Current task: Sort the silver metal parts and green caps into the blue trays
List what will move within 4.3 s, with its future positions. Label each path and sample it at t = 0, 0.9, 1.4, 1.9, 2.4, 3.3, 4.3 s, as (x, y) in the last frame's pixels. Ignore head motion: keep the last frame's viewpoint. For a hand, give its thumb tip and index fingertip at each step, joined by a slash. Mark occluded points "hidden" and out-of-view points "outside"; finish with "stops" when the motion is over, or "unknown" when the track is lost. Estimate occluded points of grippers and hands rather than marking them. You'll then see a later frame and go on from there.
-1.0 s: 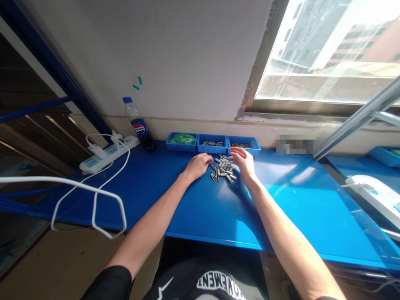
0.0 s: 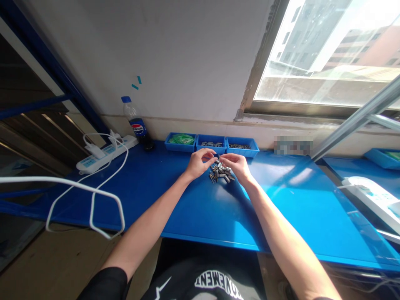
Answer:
small dark metal screw: hidden hidden (210, 157) (216, 159) (227, 152) hidden hidden
left hand: (217, 159)/(216, 155) (208, 165)/(215, 164) (210, 160)/(214, 156) (216, 161)/(216, 153) (212, 161)/(218, 160) (209, 165)/(209, 166) (213, 165)/(219, 165)
right hand: (220, 158)/(220, 158) (229, 154)/(227, 151) (228, 154)/(226, 151) (218, 159)/(217, 159) (228, 153)/(227, 149) (229, 154)/(228, 148) (227, 154)/(229, 145)

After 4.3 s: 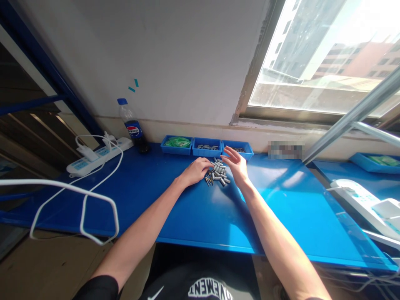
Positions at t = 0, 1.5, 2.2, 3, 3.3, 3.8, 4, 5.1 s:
left hand: (209, 168)/(215, 168) (211, 163)/(212, 162) (207, 170)/(211, 173) (213, 163)/(212, 160) (211, 166)/(212, 165) (208, 171)/(213, 168) (211, 166)/(213, 163) (209, 176)/(212, 171)
right hand: (223, 157)/(225, 148) (217, 160)/(215, 160) (224, 156)/(224, 150) (215, 162)/(214, 161) (218, 161)/(218, 159) (224, 158)/(226, 148) (224, 158)/(224, 151) (223, 157)/(225, 148)

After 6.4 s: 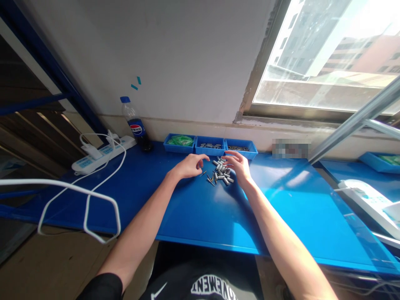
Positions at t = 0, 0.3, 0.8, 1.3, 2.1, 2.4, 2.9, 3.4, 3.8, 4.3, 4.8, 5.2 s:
small dark metal screw: (204, 173) (204, 173) hidden hidden (213, 161) (215, 160) (217, 162) hidden hidden hidden hidden hidden
small dark metal screw: hidden hidden hidden hidden hidden hidden hidden hidden hidden hidden (208, 173) (212, 164)
left hand: (200, 171)/(211, 163) (212, 158)/(210, 157) (218, 164)/(214, 163) (206, 174)/(214, 167) (213, 163)/(213, 160) (217, 158)/(213, 157) (218, 162)/(216, 161) (211, 172)/(216, 172) (212, 176)/(217, 174) (211, 171)/(211, 173) (207, 173)/(207, 174) (212, 165)/(211, 164)
right hand: (226, 157)/(225, 153) (223, 157)/(221, 156) (219, 161)/(218, 159) (227, 156)/(229, 149) (225, 157)/(224, 153) (220, 158)/(219, 156) (222, 158)/(221, 158) (227, 156)/(228, 149) (228, 156)/(227, 152) (227, 156)/(227, 153) (227, 156)/(226, 153) (224, 157)/(223, 155)

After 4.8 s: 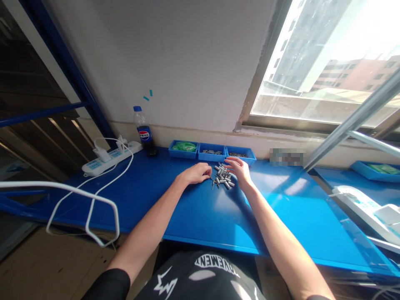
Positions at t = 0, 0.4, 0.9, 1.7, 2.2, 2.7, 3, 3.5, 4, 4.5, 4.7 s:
small dark metal screw: (210, 177) (214, 168) (218, 167) hidden hidden hidden hidden hidden hidden hidden hidden
small dark metal screw: hidden hidden hidden (210, 179) (214, 169) (216, 164) (217, 165) hidden hidden hidden hidden
small dark metal screw: hidden hidden hidden hidden (212, 178) (212, 178) (212, 178) (210, 176) (209, 175) (208, 173) (212, 166)
left hand: (210, 177)/(210, 177) (214, 169)/(213, 168) (219, 168)/(213, 167) (212, 179)/(210, 176) (213, 172)/(214, 170) (217, 165)/(213, 163) (217, 164)/(215, 163) (215, 175)/(219, 173) (213, 174)/(213, 171) (206, 175)/(212, 175) (210, 170)/(214, 168)
right hand: (228, 160)/(227, 159) (226, 161)/(224, 160) (219, 166)/(218, 166) (227, 161)/(226, 158) (226, 160)/(225, 161) (222, 162)/(221, 162) (220, 164)/(218, 165) (227, 161)/(228, 154) (228, 162)/(229, 155) (228, 162)/(226, 157) (227, 162)/(226, 158)

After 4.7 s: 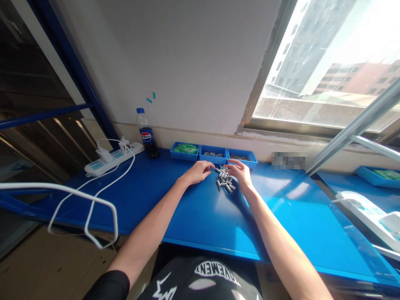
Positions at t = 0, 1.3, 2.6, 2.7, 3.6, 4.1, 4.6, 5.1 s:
left hand: (211, 173)/(215, 170) (224, 187)/(225, 186) (222, 182)/(221, 183) (222, 177)/(223, 178) (223, 170)/(220, 170) (221, 177)/(219, 174) (216, 179)/(219, 176) (219, 174)/(220, 165)
right hand: (228, 165)/(227, 161) (230, 164)/(229, 162) (229, 165)/(228, 163) (229, 165)/(228, 163) (223, 167)/(223, 168) (228, 164)/(229, 157) (226, 165)/(226, 161) (221, 168)/(220, 167)

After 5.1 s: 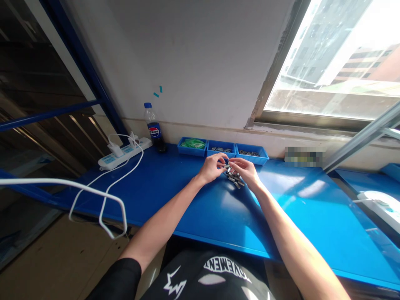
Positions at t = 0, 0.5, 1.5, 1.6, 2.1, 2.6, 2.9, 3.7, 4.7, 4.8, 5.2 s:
small dark metal screw: hidden hidden hidden hidden (222, 170) (222, 163) (227, 163) hidden hidden hidden hidden
left hand: (228, 169)/(229, 160) (227, 170)/(226, 166) (224, 173)/(228, 170) (223, 172)/(226, 170) (224, 173)/(223, 170) (222, 167)/(222, 164) (229, 167)/(226, 163) (223, 169)/(223, 170) (222, 170)/(226, 171) (221, 170)/(225, 170) (223, 165)/(224, 160)
right hand: (230, 163)/(228, 162) (229, 164)/(229, 166) (241, 159)/(240, 157) (240, 159)/(239, 158) (239, 159)/(238, 159) (236, 160)/(234, 159) (228, 164)/(227, 163) (236, 160)/(234, 158) (244, 159)/(242, 159) (242, 162)/(241, 162) (229, 167)/(229, 161)

